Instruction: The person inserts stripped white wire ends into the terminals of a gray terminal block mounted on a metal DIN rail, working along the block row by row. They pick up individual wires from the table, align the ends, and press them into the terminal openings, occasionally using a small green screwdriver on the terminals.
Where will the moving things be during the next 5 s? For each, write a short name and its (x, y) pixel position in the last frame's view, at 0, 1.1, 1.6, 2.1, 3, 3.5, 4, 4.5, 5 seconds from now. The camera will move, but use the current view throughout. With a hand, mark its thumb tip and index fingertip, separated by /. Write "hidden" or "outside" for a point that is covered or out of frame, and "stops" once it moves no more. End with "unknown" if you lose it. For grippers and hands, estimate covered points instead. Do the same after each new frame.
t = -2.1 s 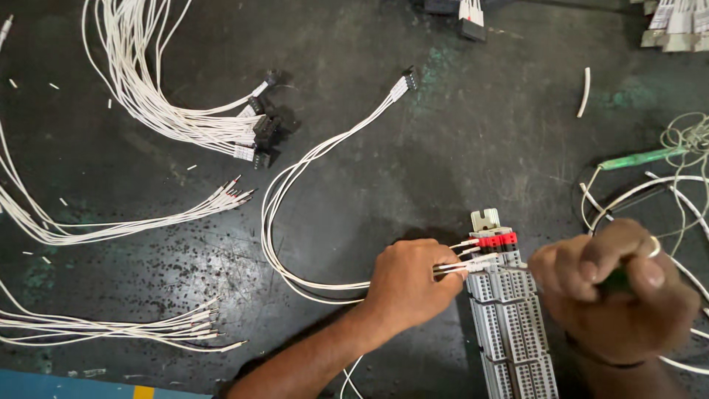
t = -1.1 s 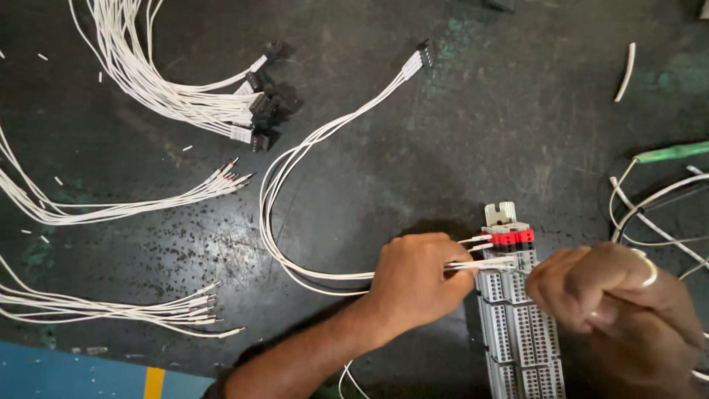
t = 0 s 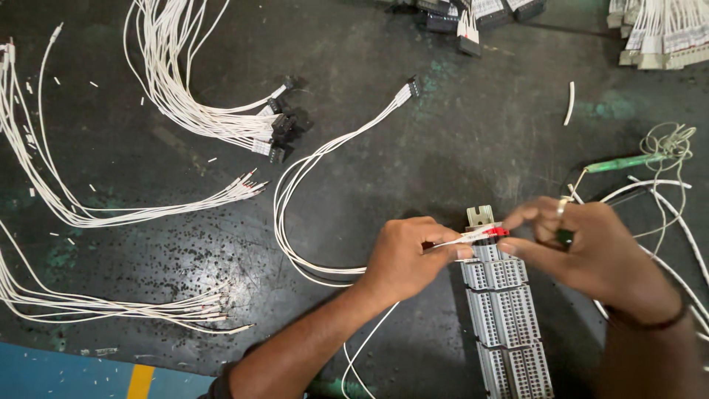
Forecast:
small green screwdriver: (565, 236) (527, 254) (502, 250) (494, 260) (557, 242) (581, 238) (523, 253) (506, 247) (525, 258)
left hand: (466, 253)/(463, 241) (453, 258)/(447, 254) (457, 256)/(453, 251) (464, 252)/(458, 247) (471, 248)/(470, 239) (461, 250)/(457, 246) (458, 252)/(451, 253) (463, 254)/(458, 250) (467, 251)/(460, 245)
right hand: (508, 250)/(524, 237) (625, 256)/(599, 258) (559, 262)/(547, 268) (542, 266)/(534, 274) (512, 251)/(538, 252) (539, 243)/(529, 233) (618, 259)/(584, 260) (555, 258)/(544, 270) (564, 261)/(561, 259)

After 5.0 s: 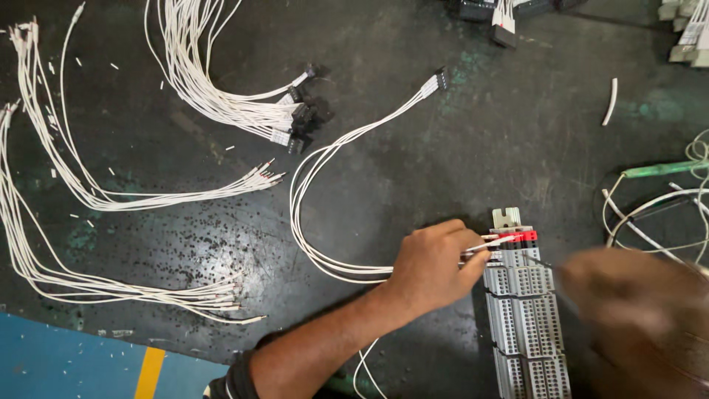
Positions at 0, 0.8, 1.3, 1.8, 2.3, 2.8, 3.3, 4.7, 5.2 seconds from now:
small green screwdriver: (552, 266) (578, 255) (547, 266) (531, 263) hidden hidden hidden hidden hidden
left hand: (487, 253)/(480, 247) (489, 258)/(481, 253) (473, 264)/(465, 263) (486, 268)/(475, 263) (491, 268)/(483, 260) (485, 273)/(479, 264) (452, 266)/(449, 264) (459, 3)/outside unknown
right hand: (597, 272)/(592, 269) (529, 266)/(568, 265) (634, 272)/(609, 281) (597, 276)/(569, 279) (583, 268)/(564, 276) (580, 265)/(568, 277) (627, 294)/(601, 282) (550, 223)/(565, 206) (549, 218)/(561, 204)

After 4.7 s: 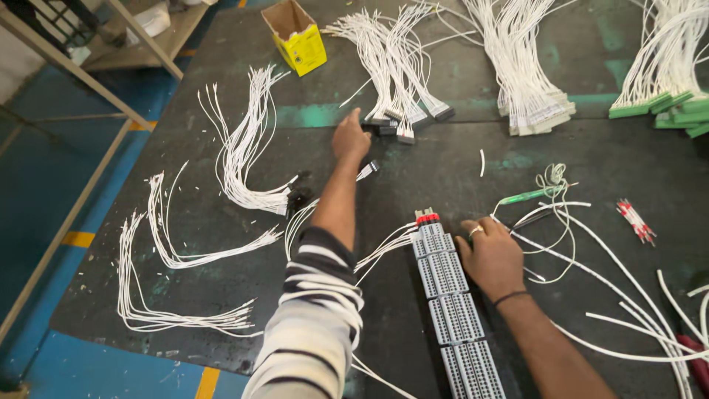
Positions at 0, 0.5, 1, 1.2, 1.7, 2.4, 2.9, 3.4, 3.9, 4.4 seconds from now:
small green screwdriver: hidden hidden (471, 250) (477, 253) (492, 261) stops
thick white wire harness with wide black connector: hidden hidden hidden (469, 312) (333, 309) (385, 342) (382, 338) stops
right hand: (460, 240)/(466, 226) (458, 236)/(464, 226) (443, 247)/(452, 228) (430, 323)/(447, 265) (480, 332)/(474, 343) (428, 259)/(418, 245) stops

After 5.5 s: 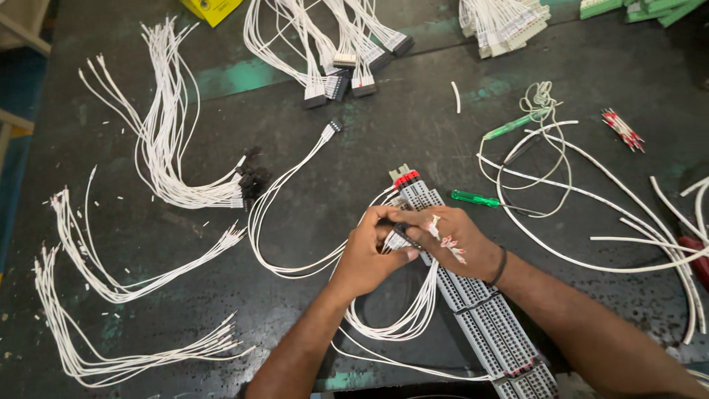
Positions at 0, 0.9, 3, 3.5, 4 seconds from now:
thick white wire harness with wide black connector: (388, 335) (331, 272) (304, 255) stops
left hand: (412, 252)/(399, 213) (446, 276)/(442, 245) (437, 270)/(423, 270) (422, 253)/(423, 254) (427, 243)/(428, 239)
right hand: (409, 232)/(393, 215) (422, 238)/(411, 196) unknown

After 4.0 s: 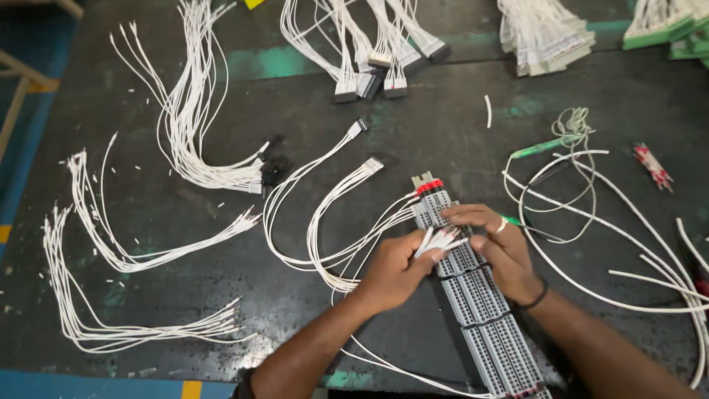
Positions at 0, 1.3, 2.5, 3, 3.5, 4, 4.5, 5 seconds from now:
small green screwdriver: (517, 224) (517, 224) (495, 214) (476, 218) (458, 223) (540, 217) (469, 235) (476, 223)
thick white wire harness with wide black connector: (316, 255) (315, 245) (313, 237) (310, 234) (308, 230) (305, 228) (309, 224) (310, 223)
left hand: (441, 254)/(441, 250) (430, 260)/(419, 262) (429, 250)/(422, 250) (433, 249)/(434, 240) (437, 247)/(429, 242) (434, 245)/(430, 237) (439, 263)/(434, 257) (437, 267)/(434, 252)
right hand: (473, 242)/(452, 219) (451, 259)/(449, 246) (511, 213)/(527, 173) (488, 217)/(496, 186) (452, 237)/(452, 221) (520, 217)/(532, 200) (465, 265)/(461, 253) (471, 250)/(466, 229)

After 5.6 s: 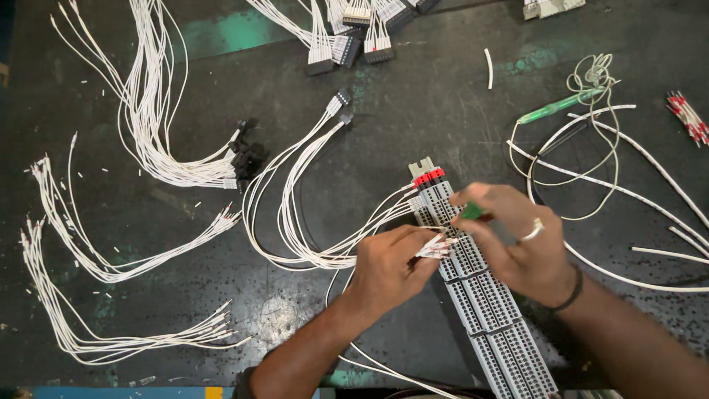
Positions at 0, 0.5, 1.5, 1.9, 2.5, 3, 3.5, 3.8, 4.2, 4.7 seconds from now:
small green screwdriver: (469, 214) (461, 229) (471, 200) (474, 206) (493, 211) (481, 218) (466, 243) (474, 251) (550, 178) (472, 219)
left hand: (438, 254)/(436, 235) (442, 248)/(433, 237) (428, 248)/(432, 228) (428, 246)/(432, 232) (441, 273)/(440, 253) (440, 268)/(437, 251) (445, 272)/(442, 257) (457, 274)/(447, 258) (443, 242)/(443, 231) (442, 256)/(442, 244)
right hand: (467, 231)/(467, 205) (458, 236)/(463, 215) (467, 233)/(462, 223) (464, 246)/(466, 226) (499, 222)/(503, 186) (482, 234)/(491, 185) (462, 262)/(456, 239) (468, 255)/(474, 234) (531, 188)/(541, 172) (469, 258)/(463, 242)

